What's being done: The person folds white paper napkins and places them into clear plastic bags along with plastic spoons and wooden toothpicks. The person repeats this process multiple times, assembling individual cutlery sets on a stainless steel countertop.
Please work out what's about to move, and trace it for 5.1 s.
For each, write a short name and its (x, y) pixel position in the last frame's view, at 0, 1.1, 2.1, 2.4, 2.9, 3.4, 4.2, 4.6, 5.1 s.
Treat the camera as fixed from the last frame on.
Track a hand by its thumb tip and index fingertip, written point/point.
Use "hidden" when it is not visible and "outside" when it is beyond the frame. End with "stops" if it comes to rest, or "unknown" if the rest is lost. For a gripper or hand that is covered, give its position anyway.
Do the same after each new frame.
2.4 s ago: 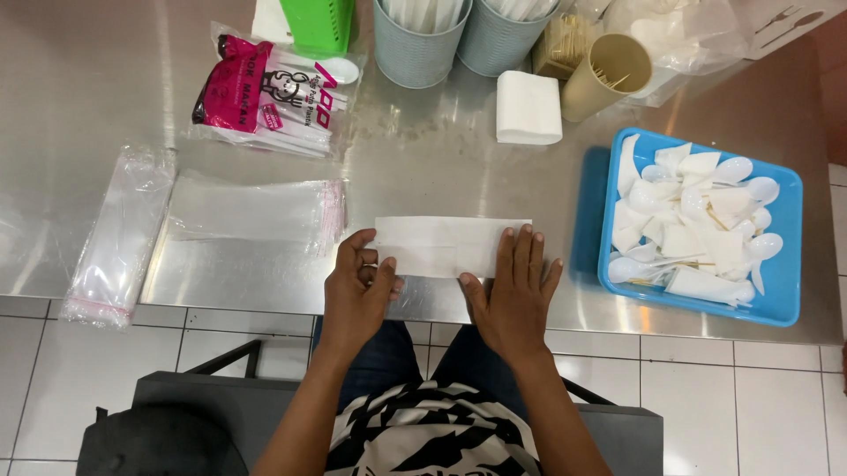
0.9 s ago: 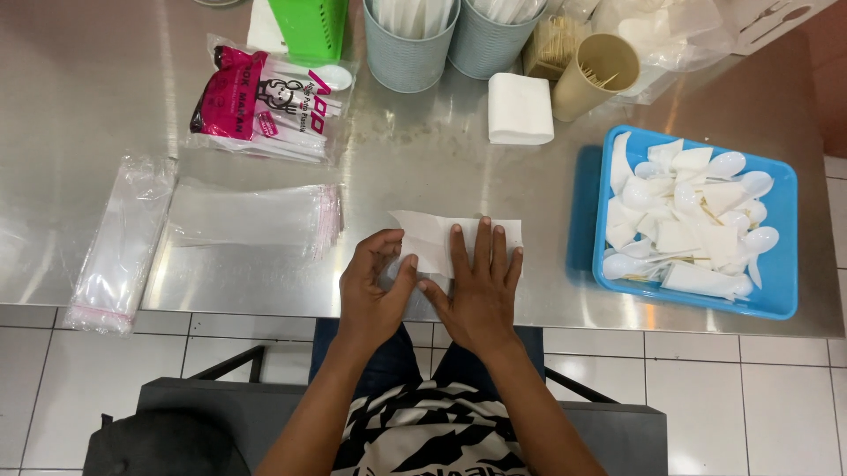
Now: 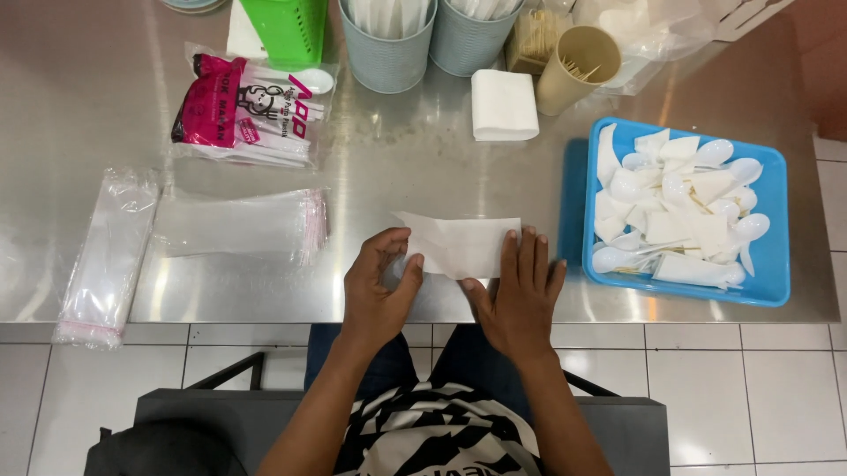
white paper napkin: (461, 247) (488, 251) (480, 254) (481, 255) (475, 249) (481, 246) (470, 247) stops
left hand: (416, 260)/(405, 232) (446, 262)/(446, 231) (443, 257)/(448, 250) (442, 253)/(450, 246) (442, 251)/(442, 231) (446, 278)/(445, 232) (454, 281)/(443, 233) (380, 280)/(366, 237) (278, 255)/(282, 245)
right hand: (464, 280)/(510, 235) (535, 272)/(549, 241) (514, 256)/(511, 248) (512, 252)/(507, 245) (511, 248)/(512, 224) (417, 299)/(455, 234) (461, 282)/(502, 235) (467, 283)/(508, 238) (473, 281)/(505, 242)

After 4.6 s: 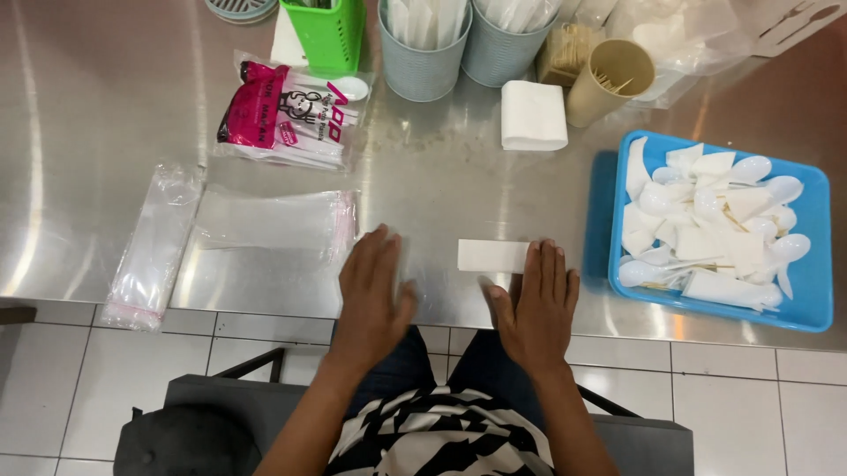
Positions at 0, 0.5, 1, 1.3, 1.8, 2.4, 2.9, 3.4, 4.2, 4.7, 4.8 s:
clear plastic bag: hidden (274, 220) (275, 222) (276, 223) (415, 254) (419, 282) (417, 279) (416, 282) (418, 272) (410, 273) (410, 270)
left hand: (406, 281)/(395, 238) (310, 252)/(314, 242) (300, 241)/(301, 234) (298, 246)/(303, 235) (432, 295)/(436, 285) (403, 269)/(406, 268) (404, 260)/(410, 270) (406, 261)/(413, 271) (415, 267)/(421, 279) (404, 263)/(413, 274) (404, 263)/(412, 274)
right hand: (491, 288)/(534, 245) (497, 287)/(530, 250) (509, 285)/(534, 250) (547, 289)/(562, 261) (444, 282)/(436, 277) (459, 283)/(452, 274) (458, 284)/(453, 272) (450, 285)/(447, 274) (444, 283)/(443, 276) (518, 256)/(524, 236) (517, 253)/(521, 240)

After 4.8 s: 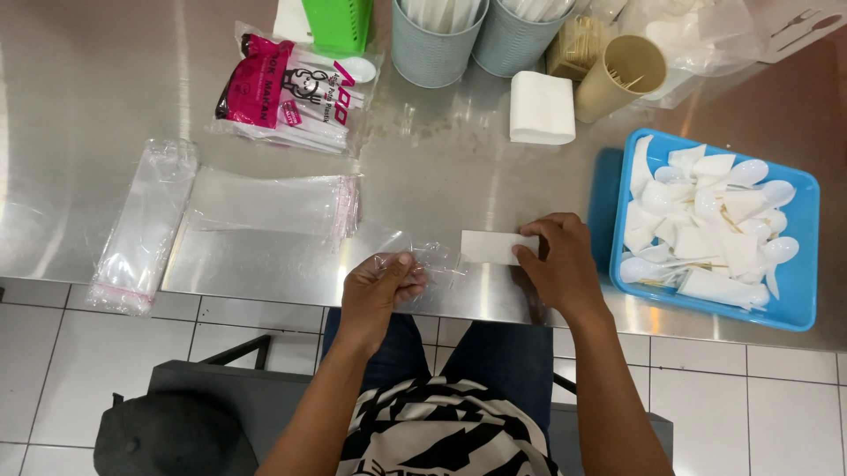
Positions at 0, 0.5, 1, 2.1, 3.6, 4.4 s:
white paper napkin: (499, 247) (501, 251) (520, 256) (457, 265) (454, 264) (436, 267)
right hand: (519, 247)/(523, 234) (520, 247)/(525, 230) (546, 261)/(541, 250) (470, 260)/(473, 250) (453, 270)/(459, 254) (460, 274)/(460, 258)

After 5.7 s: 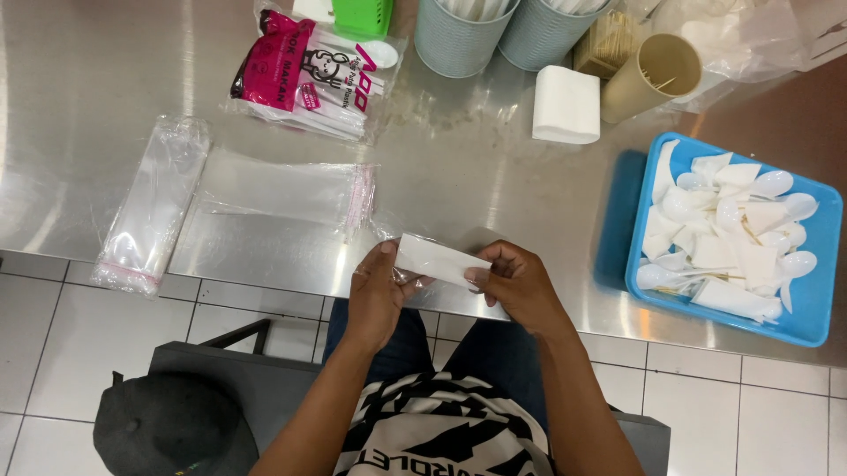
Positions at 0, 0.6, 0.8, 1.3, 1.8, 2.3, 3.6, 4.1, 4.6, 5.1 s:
white paper napkin: (441, 262) (438, 256) (438, 256) (439, 261) (431, 254) (434, 258) (422, 260) (426, 258) (434, 257) (421, 250)
left hand: (389, 242)/(410, 242) (432, 269)/(404, 236) (429, 262)/(419, 247) (398, 243)/(415, 248) (421, 259)/(417, 254) (385, 244)/(399, 262) (446, 265)/(421, 238) (409, 242)/(414, 263) (427, 257)/(423, 273) (420, 252)/(416, 273)
right hand: (465, 276)/(469, 265) (463, 273)/(467, 270) (463, 274)/(468, 269) (462, 273)/(468, 274) (459, 265)/(478, 275) (464, 270)/(483, 282) (454, 279)/(467, 281) (457, 284)/(469, 282) (468, 277)/(480, 278) (588, 293)/(585, 276)

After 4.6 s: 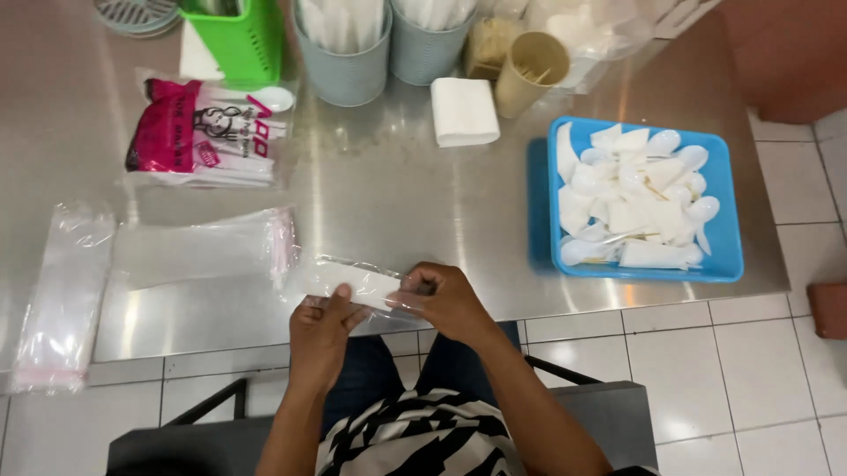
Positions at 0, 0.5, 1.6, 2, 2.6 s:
white paper napkin: (355, 283) (340, 280) (348, 273) (341, 272) (348, 271)
white plastic spoon: hidden hidden (724, 178) (523, 287) (397, 289)
left hand: (347, 284)/(348, 301) (339, 282)/(340, 303) (347, 274)/(343, 310) (343, 270)/(335, 318) (347, 279)/(345, 280)
right hand: (391, 294)/(404, 292) (504, 282)/(500, 266) (739, 191)/(723, 203) (591, 316)/(582, 315) (451, 306)/(437, 299)

